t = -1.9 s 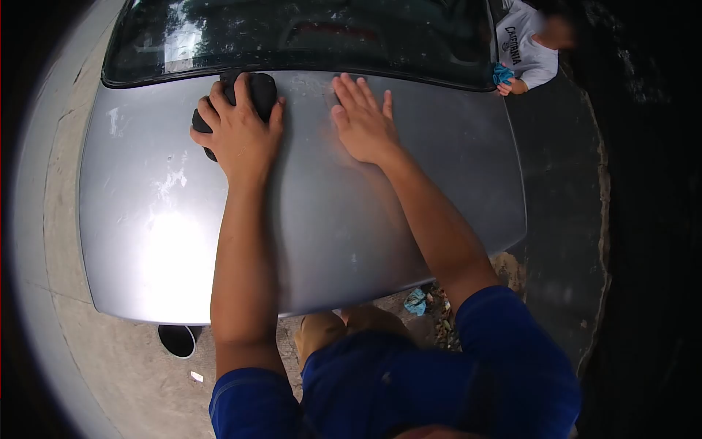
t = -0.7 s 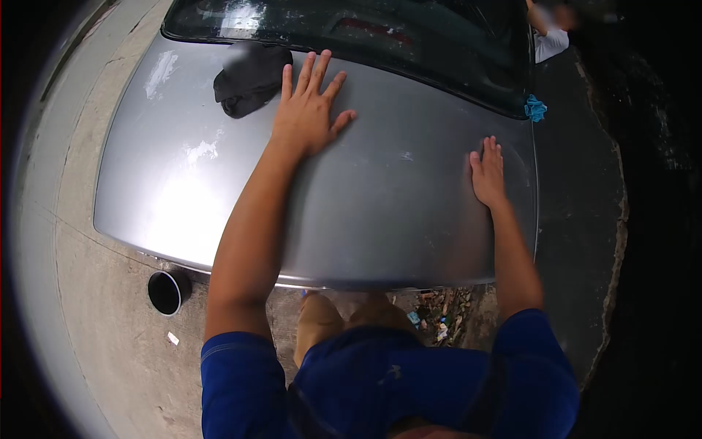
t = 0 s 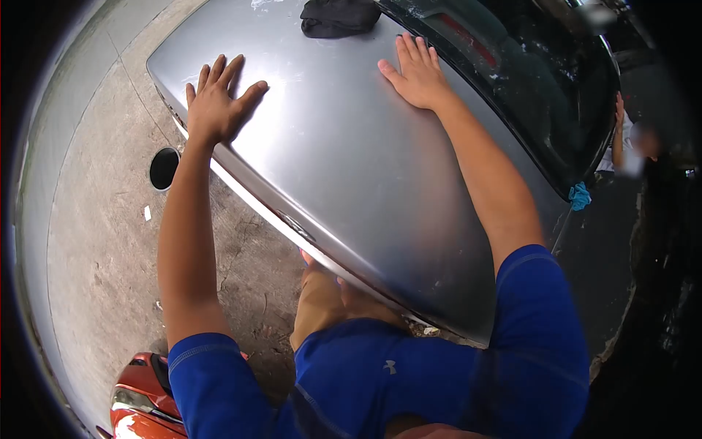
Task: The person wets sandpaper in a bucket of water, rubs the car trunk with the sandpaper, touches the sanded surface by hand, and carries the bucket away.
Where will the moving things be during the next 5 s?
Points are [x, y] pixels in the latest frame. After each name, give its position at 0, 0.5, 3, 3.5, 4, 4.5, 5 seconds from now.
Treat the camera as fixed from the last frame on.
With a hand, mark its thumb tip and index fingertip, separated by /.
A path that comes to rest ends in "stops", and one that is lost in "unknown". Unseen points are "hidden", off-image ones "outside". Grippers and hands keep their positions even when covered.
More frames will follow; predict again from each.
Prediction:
dark sandpaper piece: [416, 45] [364, 146] hidden hidden [297, 182] [361, 202] [485, 292]
right hand: [379, 68]/[401, 37] [338, 206]/[356, 146] unknown

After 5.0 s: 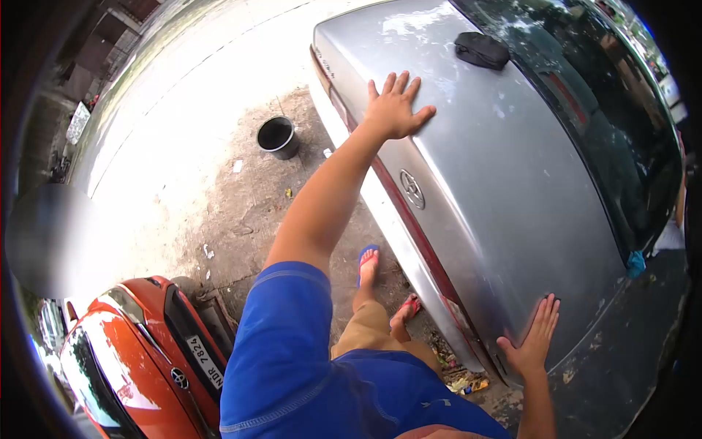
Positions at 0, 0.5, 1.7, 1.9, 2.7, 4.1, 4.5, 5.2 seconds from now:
dark sandpaper piece: [551, 303] [421, 111] [473, 150] [539, 106] [578, 167] [543, 168] [555, 180] [543, 251]
left hand: [437, 115]/[418, 82] [379, 54]/[359, 60] [434, 80]/[412, 56] [433, 81]/[411, 57] unknown
right hand: [498, 341]/[546, 301] [421, 157]/[419, 110] [460, 180]/[467, 137] [515, 119]/[531, 100] [539, 194]/[559, 169] [523, 188]/[542, 162] [522, 208]/[543, 181] [512, 248]/[549, 237]

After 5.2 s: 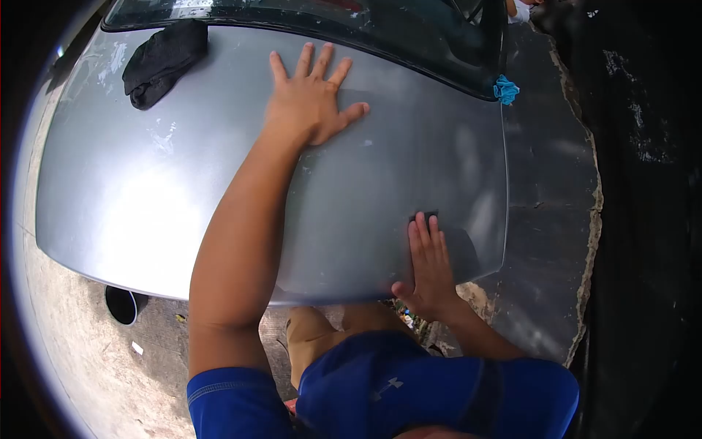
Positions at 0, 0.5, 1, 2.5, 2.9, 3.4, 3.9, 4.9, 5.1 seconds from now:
dark sandpaper piece: [424, 222] [407, 189] hidden [411, 87] [443, 111] [487, 136] [497, 113] [499, 110] [487, 127]
left hand: [363, 106]/[342, 57] [359, 104]/[359, 72] [353, 91]/[319, 45] [356, 42]/[330, 64] [375, 76]/[342, 79] [434, 173]/[433, 124] [454, 115]/[434, 74] [452, 114]/[438, 73] [500, 108]/[508, 85]
right hand: [393, 252]/[417, 198] [377, 224]/[403, 174] [368, 149]/[393, 105] [364, 116]/[393, 84] [412, 127]/[437, 106] [466, 137]/[483, 126] [477, 113]/[490, 108] [475, 111]/[491, 103] [471, 144]/[484, 121]

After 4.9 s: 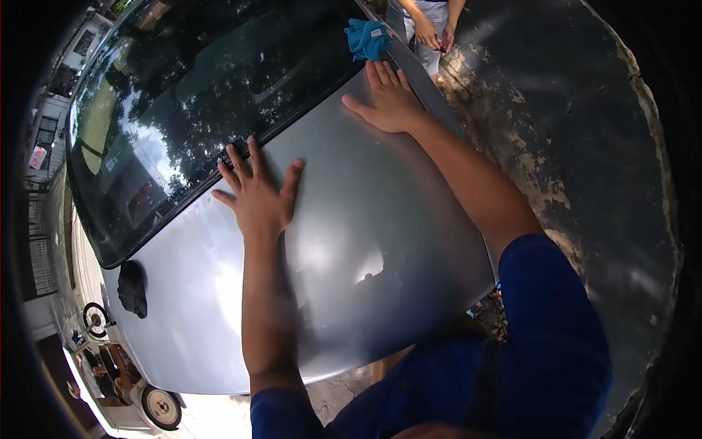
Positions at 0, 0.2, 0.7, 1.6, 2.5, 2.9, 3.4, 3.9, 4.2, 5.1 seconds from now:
dark sandpaper piece: [382, 70] [361, 125] [391, 71] [353, 107] [399, 101] [381, 203] [352, 344] [468, 230] [465, 248] [450, 304]
blue cloth: [367, 40] [367, 40] [299, 20] [309, 22] hidden hidden hidden hidden hidden hidden
left hand: [300, 161]/[251, 139] [357, 84]/[332, 48] [318, 26]/[298, 8] [305, 162]/[282, 130] [312, 163]/[278, 128] [277, 274]/[239, 242] [211, 362]/[186, 363] [266, 349]/[224, 335] [273, 364]/[231, 343] [193, 350]/[175, 353]
right hand: [341, 113]/[369, 68] [342, 179]/[356, 118] [353, 107]/[376, 69] [331, 131]/[357, 85] [370, 152]/[386, 104] [384, 279]/[397, 217] [367, 382]/[361, 337] [439, 276]/[454, 219] [401, 245]/[411, 192] [417, 347]/[438, 296]

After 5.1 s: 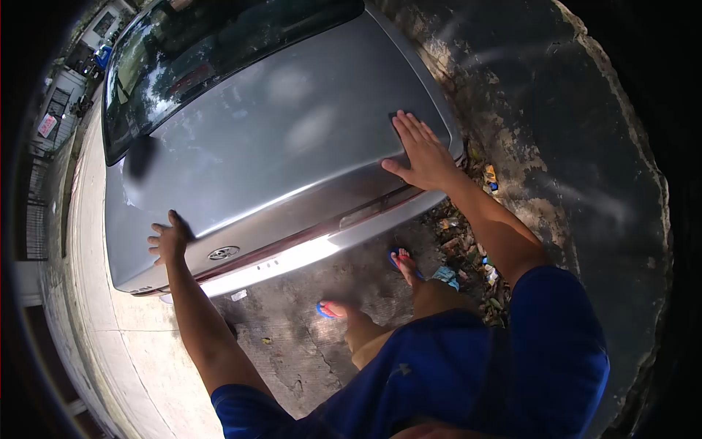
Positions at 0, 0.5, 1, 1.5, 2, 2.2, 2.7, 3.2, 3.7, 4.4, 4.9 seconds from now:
dark sandpaper piece: [403, 120] [386, 44] [375, 36] [381, 65] [337, 37] [349, 49] [346, 46] [344, 43] [342, 40] [204, 151] hidden
left hand: [173, 209]/[153, 222] [231, 166]/[194, 174] [228, 168]/[194, 175] [228, 172]/[194, 175] unknown
right hand: [380, 168]/[394, 121] [366, 68]/[382, 48] [363, 52]/[373, 33] [378, 94]/[377, 66] [322, 53]/[336, 31] [331, 73]/[346, 46] [333, 41]/[355, 24] unknown

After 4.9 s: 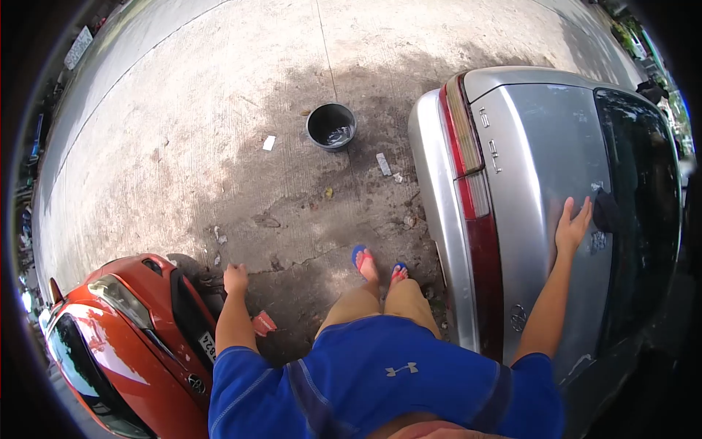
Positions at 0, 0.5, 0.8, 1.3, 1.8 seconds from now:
black bucket: [331, 127] [331, 127] [331, 127] [318, 92] outside
left hand: [246, 265]/[240, 267] [327, 156]/[325, 164] [332, 137]/[334, 152] [306, 90]/[300, 97] outside
right hand: [572, 199]/[592, 198] [503, 77]/[515, 68] [495, 68]/[509, 65] [494, 61]/[511, 62] [520, 50]/[534, 56]

